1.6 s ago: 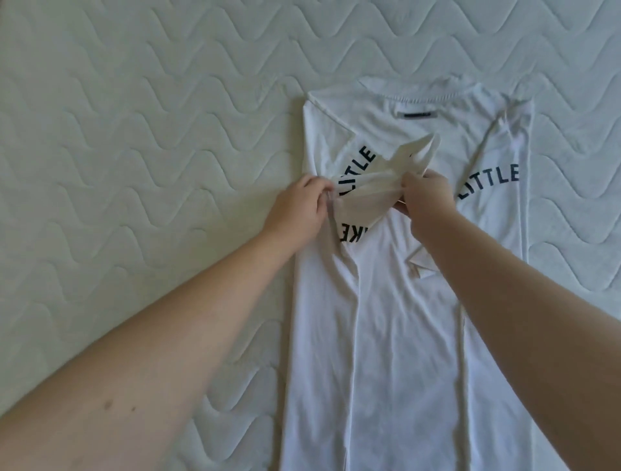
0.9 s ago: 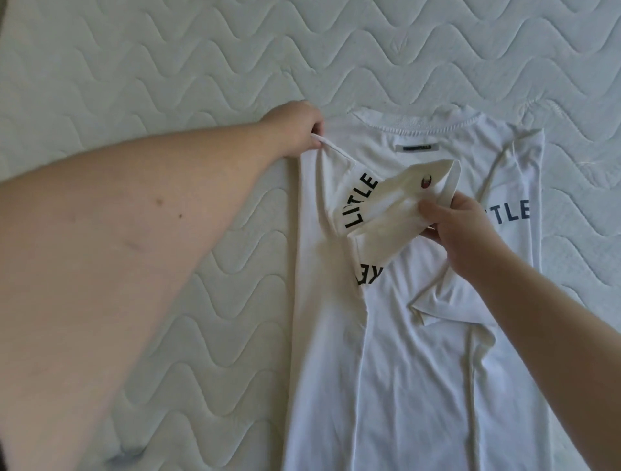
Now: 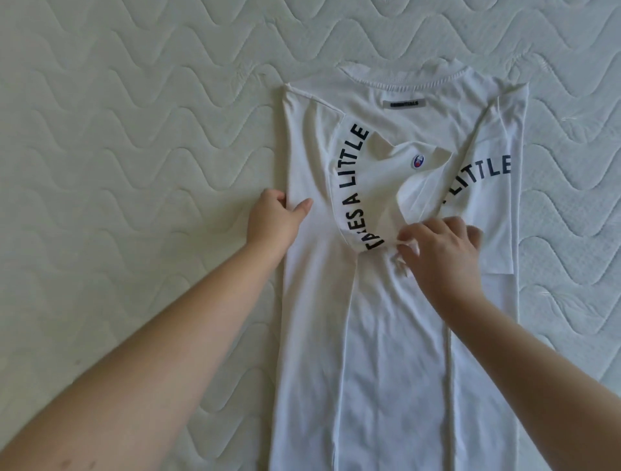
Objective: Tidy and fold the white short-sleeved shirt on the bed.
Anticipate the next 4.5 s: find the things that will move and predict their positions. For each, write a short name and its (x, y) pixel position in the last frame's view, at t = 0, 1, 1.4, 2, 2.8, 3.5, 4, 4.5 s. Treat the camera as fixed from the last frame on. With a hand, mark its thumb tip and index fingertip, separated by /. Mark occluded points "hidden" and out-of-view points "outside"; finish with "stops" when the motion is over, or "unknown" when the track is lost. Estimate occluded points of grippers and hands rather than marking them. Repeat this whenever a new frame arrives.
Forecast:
white short-sleeved T-shirt with black lettering: (400, 272) (401, 287) (399, 286) (400, 287) (398, 295) (402, 282) stops
left hand: (308, 200)/(288, 203) (303, 272)/(299, 277) (304, 367)/(295, 359) (302, 470)/(283, 459) (315, 208)/(310, 158) (332, 200)/(314, 139) (303, 142)/(314, 146) (315, 199)/(289, 169)
right hand: (400, 248)/(406, 241) (339, 287)/(346, 293) (327, 371)/(334, 382) (333, 466)/outside (398, 201)/(417, 188) (420, 154)/(436, 151) (329, 250)/(316, 235) (368, 262)/(370, 222)

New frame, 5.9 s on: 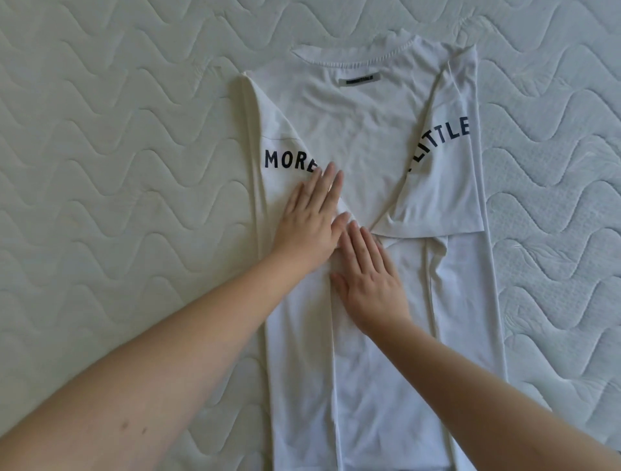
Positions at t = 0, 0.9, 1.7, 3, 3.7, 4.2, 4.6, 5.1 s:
white short-sleeved T-shirt with black lettering: (376, 257) (371, 257) (369, 272) (364, 253) (382, 256) (369, 253) (372, 249) (372, 254)
left hand: (342, 214)/(335, 178) (450, 272)/(420, 290) (432, 329)/(430, 336) (482, 346)/(489, 341) (460, 157)/(452, 130) (421, 131)/(408, 133) (437, 90)/(437, 87) (447, 91)/(428, 89)
right hand: (338, 271)/(349, 232) (433, 387)/(450, 352) outside (483, 439)/(515, 470) (486, 292)/(494, 279) (475, 242)/(493, 259) (478, 186)/(482, 218) (470, 224)/(478, 242)

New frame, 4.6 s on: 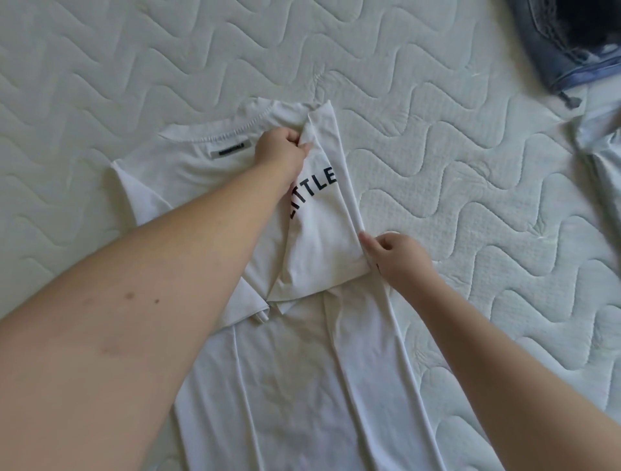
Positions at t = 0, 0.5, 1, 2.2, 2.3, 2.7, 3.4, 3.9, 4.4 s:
white short-sleeved T-shirt with black lettering: (278, 311) (279, 317) (284, 323) (283, 363) (282, 374) (284, 392) (289, 437) outside outside
left hand: (309, 145)/(307, 142) (315, 146)/(298, 146) (374, 289)/(378, 260) outside outside outside outside outside outside
right hand: (360, 232)/(373, 260) (365, 268)/(376, 282) (387, 330)/(395, 337) outside outside outside outside outside outside

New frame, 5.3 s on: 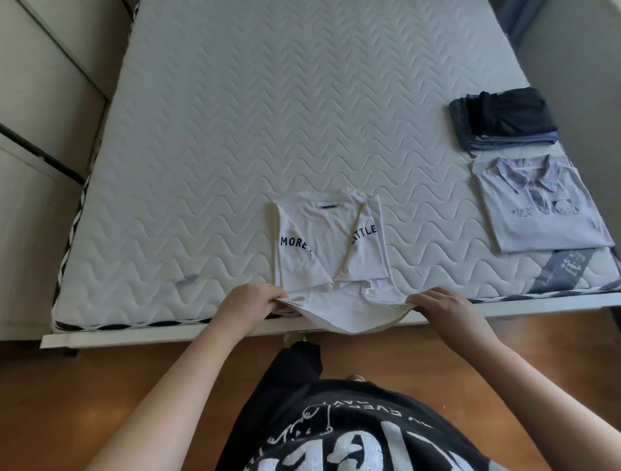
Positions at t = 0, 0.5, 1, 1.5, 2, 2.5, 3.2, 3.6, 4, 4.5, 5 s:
white short-sleeved T-shirt with black lettering: (335, 272) (319, 223) (329, 208) (330, 224) (330, 230) (330, 233) (330, 149) (321, 123) (323, 187) stops
left hand: (276, 301)/(286, 294) (270, 238)/(284, 237) (279, 203)/(284, 204) (288, 198)/(291, 198) (287, 199)/(288, 198) (290, 210)/(282, 203) (281, 155)/(281, 150) (263, 152)/(271, 147) (280, 252)/(283, 242) (275, 228)/(268, 233) (277, 228)/(274, 232)
right hand: (419, 315)/(411, 307) (391, 247)/(383, 241) (372, 190)/(369, 194) (363, 191)/(363, 192) (364, 194)/(366, 194) (358, 206)/(362, 197) (378, 148)/(377, 145) (382, 150)/(372, 139) (376, 254)/(364, 238) (368, 220)/(378, 230) (366, 224)/(372, 230)

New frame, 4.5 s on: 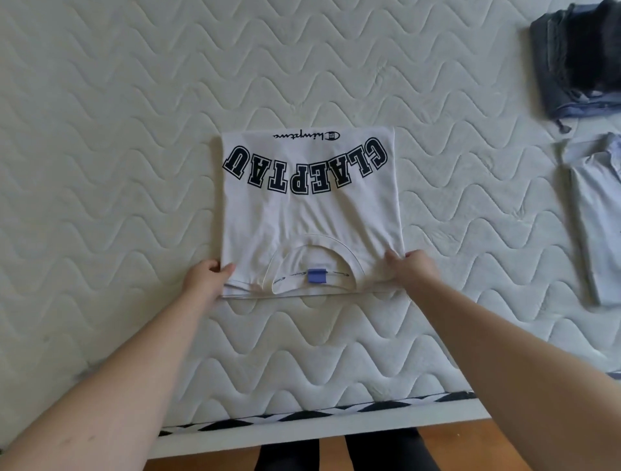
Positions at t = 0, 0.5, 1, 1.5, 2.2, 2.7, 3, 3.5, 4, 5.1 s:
white short-sleeved T-shirt with black lettering: (312, 212) (311, 211) (312, 214) (315, 233) (261, 269) (246, 277) (246, 277) (254, 276) (252, 281) (154, 372)
left hand: (234, 264)/(226, 269) (237, 266)/(233, 271) (229, 275)/(232, 276) (223, 284)/(225, 284) (170, 226)/(170, 224) (183, 307)/(181, 299) (194, 323)/(191, 317) (233, 352)/(233, 357) (265, 368)/(263, 373) (118, 419)/(100, 412)
right hand: (386, 251)/(402, 262) (384, 258)/(392, 266) (395, 258)/(397, 266) (391, 290)/(400, 299) (267, 373)/(275, 376) (275, 320)/(281, 321) (219, 272)/(218, 268) (192, 239)/(176, 216) (187, 242)/(191, 224) (257, 252)/(281, 269)

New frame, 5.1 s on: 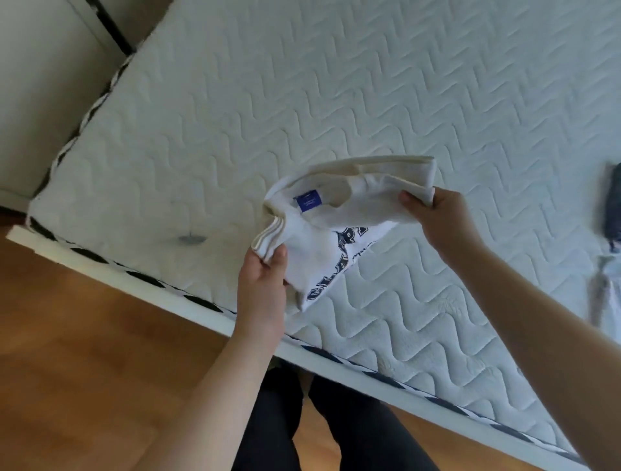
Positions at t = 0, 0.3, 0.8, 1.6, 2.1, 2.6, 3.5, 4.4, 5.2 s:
white short-sleeved T-shirt with black lettering: (335, 221) (416, 287) outside hidden hidden hidden outside outside outside
left hand: (282, 244)/(284, 231) (273, 258)/(280, 254) (322, 426)/(333, 383) unknown
right hand: (401, 196)/(407, 215) (497, 250)/(492, 264) outside unknown

